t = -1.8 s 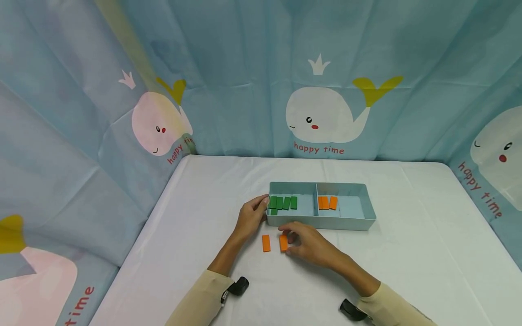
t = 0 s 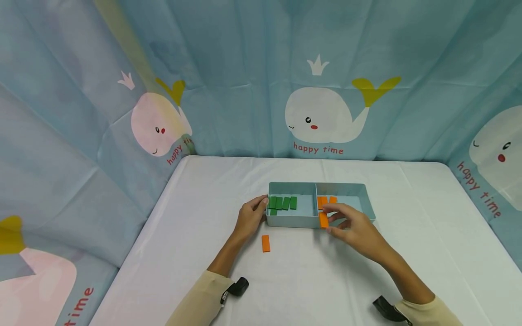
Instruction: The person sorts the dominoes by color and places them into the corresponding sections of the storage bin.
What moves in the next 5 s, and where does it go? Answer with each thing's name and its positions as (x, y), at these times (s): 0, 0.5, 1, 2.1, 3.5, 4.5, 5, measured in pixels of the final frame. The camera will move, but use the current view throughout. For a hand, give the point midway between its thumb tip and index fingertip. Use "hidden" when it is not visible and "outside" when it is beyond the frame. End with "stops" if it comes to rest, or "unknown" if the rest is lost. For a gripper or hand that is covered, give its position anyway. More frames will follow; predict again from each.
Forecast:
orange domino: (324, 220) (336, 208) (342, 202) (339, 201) (340, 204) hidden hidden
right hand: (320, 220) (334, 208) (339, 201) (336, 197) (334, 197) (325, 202) (314, 211)

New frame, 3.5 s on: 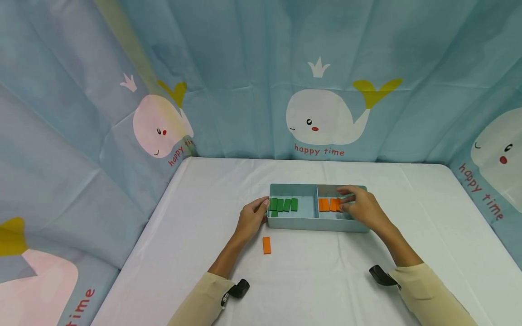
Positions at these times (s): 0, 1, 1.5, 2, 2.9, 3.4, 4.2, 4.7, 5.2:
right hand: (335, 199) (326, 204) (315, 213) (299, 227) (278, 240) (270, 242) (261, 246) stops

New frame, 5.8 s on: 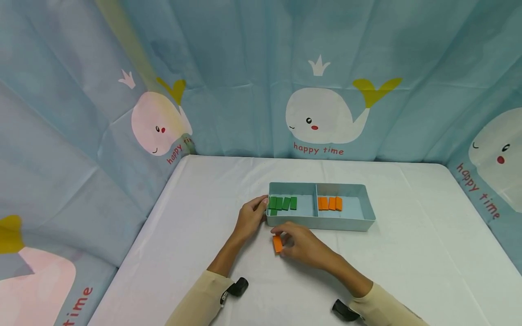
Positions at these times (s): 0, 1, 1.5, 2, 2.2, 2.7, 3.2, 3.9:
orange domino: (278, 244) (304, 231) (315, 222) (325, 213) (327, 210) (330, 205) (328, 205) (323, 211)
right hand: (272, 245) (297, 232) (310, 224) (322, 213) (324, 209) (326, 204) (324, 203) (319, 207)

